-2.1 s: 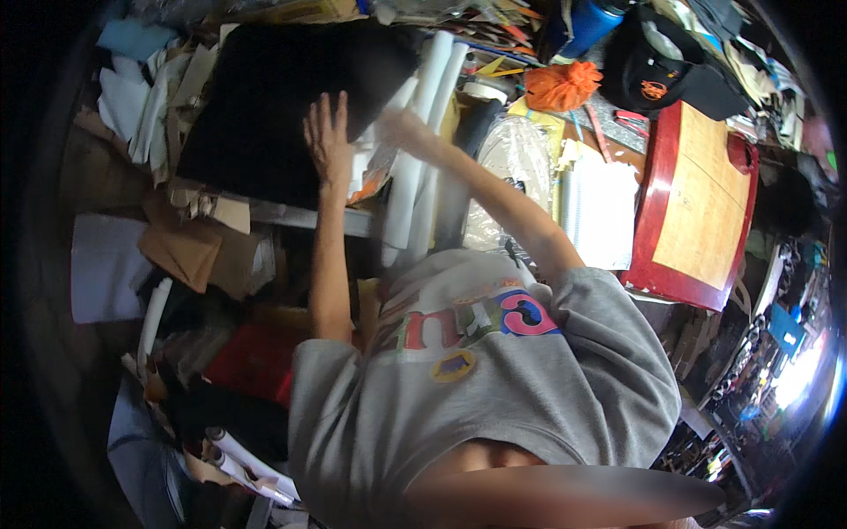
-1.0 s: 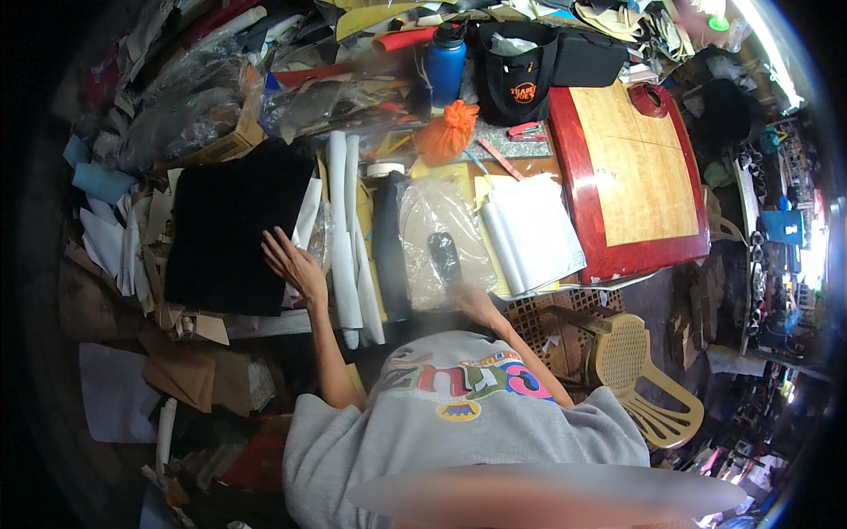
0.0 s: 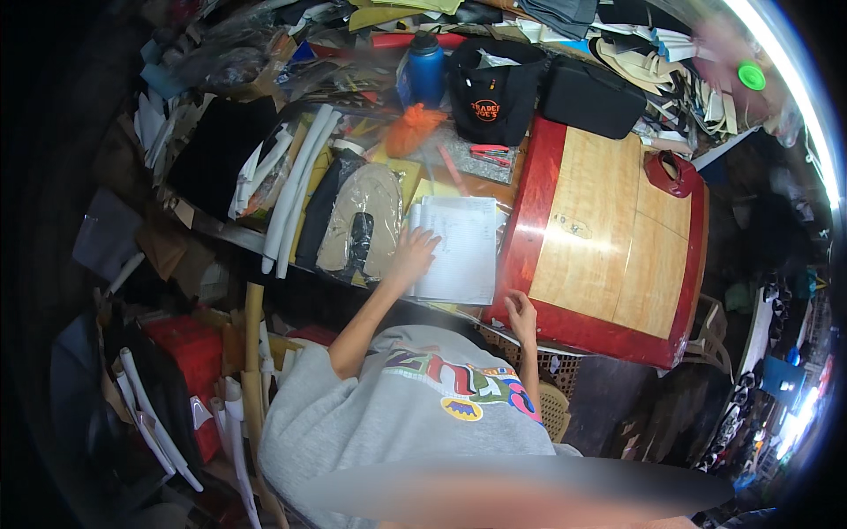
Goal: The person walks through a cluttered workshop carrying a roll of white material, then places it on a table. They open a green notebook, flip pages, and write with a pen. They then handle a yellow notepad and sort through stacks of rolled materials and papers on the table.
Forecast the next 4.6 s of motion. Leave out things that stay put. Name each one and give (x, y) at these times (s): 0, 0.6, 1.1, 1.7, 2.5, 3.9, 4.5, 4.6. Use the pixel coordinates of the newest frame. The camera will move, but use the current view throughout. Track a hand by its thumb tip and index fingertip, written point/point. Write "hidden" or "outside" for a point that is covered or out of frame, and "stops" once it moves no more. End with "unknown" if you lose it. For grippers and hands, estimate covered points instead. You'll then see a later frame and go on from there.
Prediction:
yellow notepad with binder clip: (421, 4) (421, 4) outside outside (538, 166) (591, 284) stops
left hand: (432, 259)/(439, 239) (447, 275)/(456, 253) (421, 11)/(416, 4) outside (554, 128)/(546, 129) (556, 299)/(564, 279) (564, 273)/(571, 266) (567, 267)/(575, 259)
right hand: (505, 298)/(507, 291) (474, 268)/(472, 260) (483, 258)/(483, 251) (496, 238)/(497, 231) (511, 225)/(559, 179) (609, 309)/(617, 291) (618, 304)/(629, 291) (618, 301)/(629, 287)

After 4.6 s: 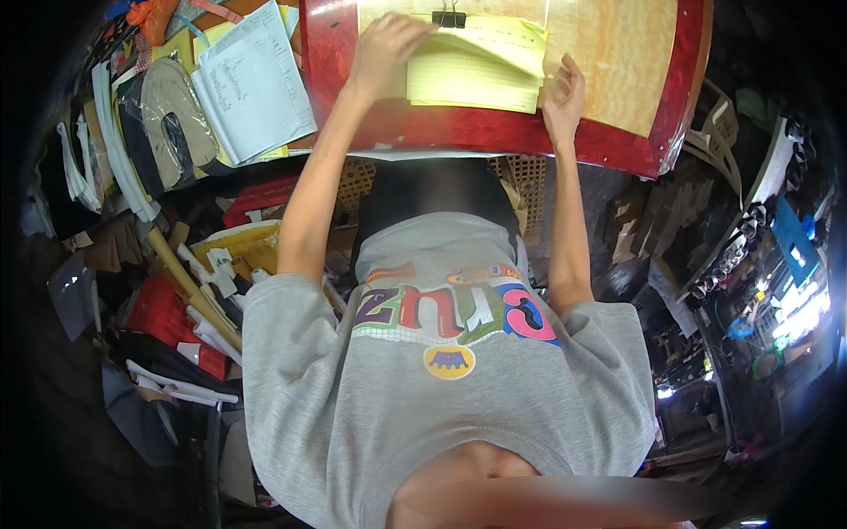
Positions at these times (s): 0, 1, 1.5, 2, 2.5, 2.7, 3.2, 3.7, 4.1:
left hand: (422, 41)/(430, 27) (435, 81)/(441, 61) (433, 94)/(443, 61) (429, 95)/(442, 62) (430, 94)/(441, 62) (430, 95)/(442, 61) (433, 97)/(431, 66) stops
right hand: (546, 77)/(565, 56) outside outside outside outside (537, 34)/(535, 24) (533, 87)/(514, 67) stops

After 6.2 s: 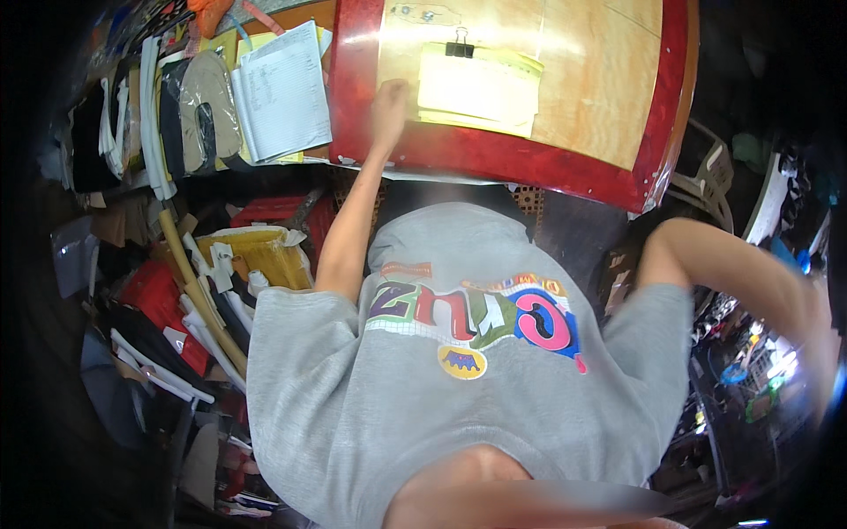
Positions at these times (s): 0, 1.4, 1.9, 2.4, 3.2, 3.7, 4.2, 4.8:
yellow notepad with binder clip: (479, 90) (175, 41) hidden hidden hidden hidden hidden hidden
left hand: (414, 93)/(408, 80) (141, 24)/(163, 2) unknown
right hand: (695, 49)/(755, 54) outside unknown

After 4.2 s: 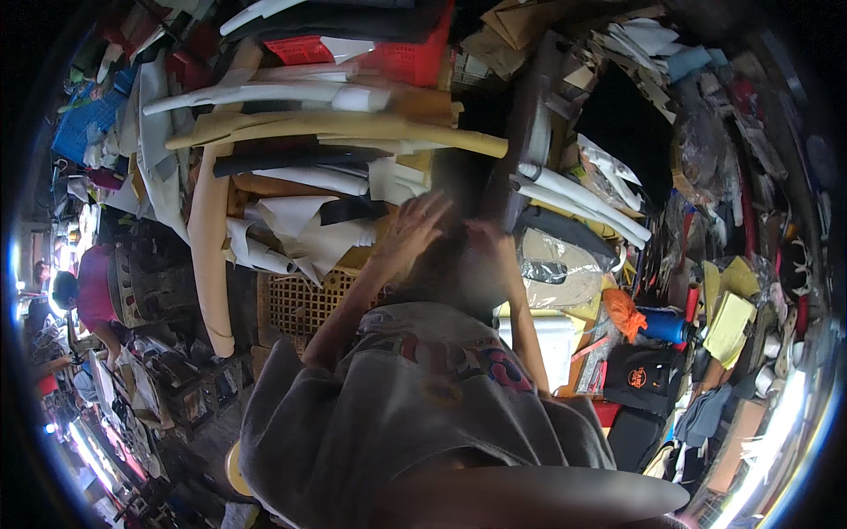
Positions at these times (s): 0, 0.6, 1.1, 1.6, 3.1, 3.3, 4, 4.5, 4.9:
large black sheet of material: (347, 22) (347, 22) (347, 22) (347, 22) (393, 4) (398, 4) outside outside (385, 31)
bundle of white, tan and maroon rolls: (271, 8) (271, 8) (271, 8) outside hidden hidden hidden outside outside
left hand: (439, 231)/(449, 199) (396, 91)/(389, 62) (410, 35)/(383, 17) (383, 1)/(360, 6) (371, 33)/(333, 45) (390, 37)/(362, 42) outside outside (317, 11)/(317, 11)
right hand: (472, 233)/(470, 220) (417, 41)/(410, 24) outside outside outside outside outside outside (392, 14)/outside

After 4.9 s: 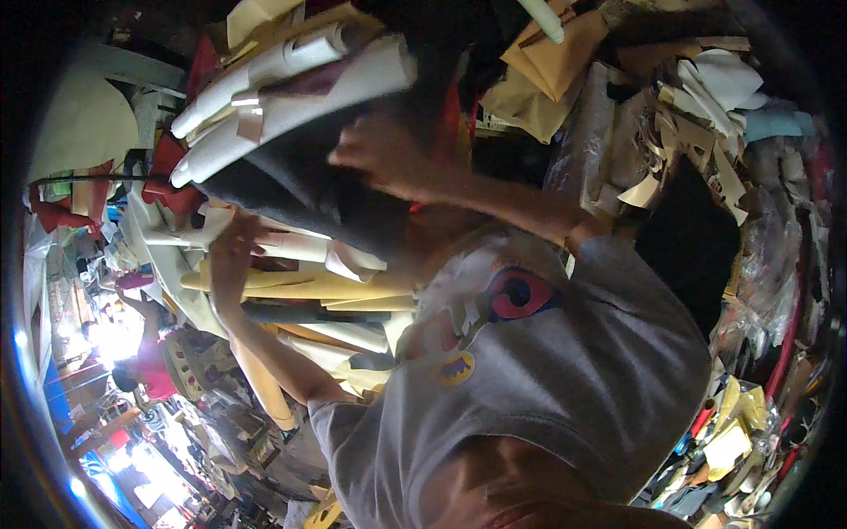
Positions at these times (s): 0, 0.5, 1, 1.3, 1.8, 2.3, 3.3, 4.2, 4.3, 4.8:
large black sheet of material: (364, 165) (387, 154) (356, 121) (386, 135) (379, 148) (413, 165) stops
bundle of white, tan and maroon rolls: (285, 99) (285, 99) (285, 99) (285, 99) (285, 99) (285, 99) (284, 126) (289, 153) (285, 173) (266, 295)
left hand: (254, 222)/(256, 207) (456, 62)/outside (304, 25)/outside (427, 92)/(386, 34) (398, 139)/(399, 81) (262, 200)/(239, 195) (260, 153)/(255, 139) (241, 167)/(256, 152) (234, 191)/(245, 174) (245, 310)/(244, 285)
right hand: (358, 172)/(330, 159) (381, 216)/(357, 202) (445, 77)/(456, 55) (435, 95)/(445, 83) (418, 110)/(423, 86) outside (275, 87)/(261, 59) (250, 160)/(221, 147) (250, 175)/(217, 164) (261, 317)/(230, 311)

